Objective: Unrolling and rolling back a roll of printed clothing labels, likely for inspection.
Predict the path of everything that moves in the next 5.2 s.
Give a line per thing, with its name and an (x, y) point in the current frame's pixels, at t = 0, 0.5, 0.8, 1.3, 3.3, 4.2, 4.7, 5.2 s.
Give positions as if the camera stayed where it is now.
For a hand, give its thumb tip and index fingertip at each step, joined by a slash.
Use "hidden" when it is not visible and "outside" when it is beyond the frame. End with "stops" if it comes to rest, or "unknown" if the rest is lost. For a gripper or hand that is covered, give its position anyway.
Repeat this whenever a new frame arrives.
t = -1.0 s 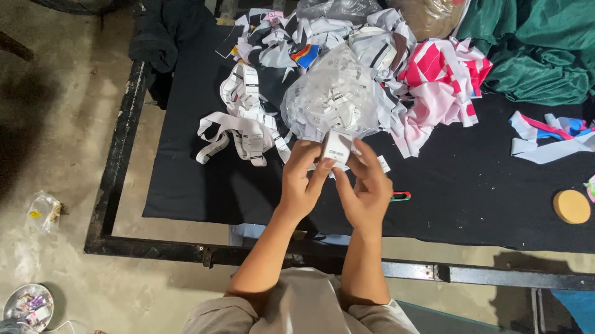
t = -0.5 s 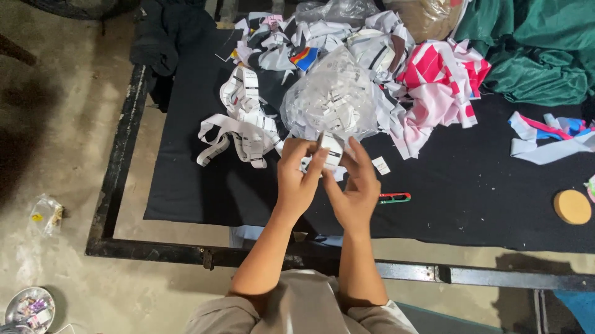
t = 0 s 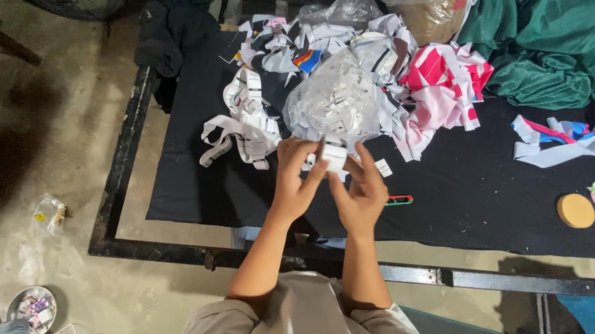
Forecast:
roll of white printed clothing labels: (333, 153) (332, 154) (330, 156) (329, 159) outside (342, 39) (213, 42) (192, 55)
left hand: (325, 157)/(323, 154) (327, 155)/(321, 159) (326, 157)/(316, 165) (328, 166)/(320, 165) (300, 201)/(301, 163) (350, 61)/(336, 76) (210, 57)/(218, 80) (176, 76)/(198, 90)
right hand: (329, 170)/(361, 142) (327, 172)/(357, 145) (324, 173)/(355, 145) (326, 178)/(349, 153) outside (328, 133)/(346, 100) (400, 166)/(409, 147) (489, 118)/(487, 116)

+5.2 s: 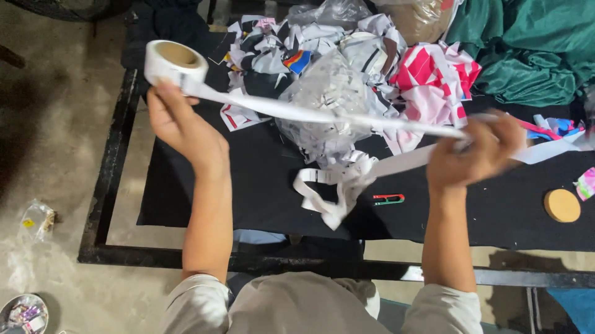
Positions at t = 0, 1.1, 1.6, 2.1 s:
roll of white printed clothing labels: (176, 66) (117, 95) (168, 101) (168, 115)
left hand: (160, 87)/(184, 100) (103, 109)/(113, 97) (148, 109)/(162, 103) (145, 120)/(149, 112)
right hand: (470, 124)/(469, 122) (433, 146)/(431, 138) unknown

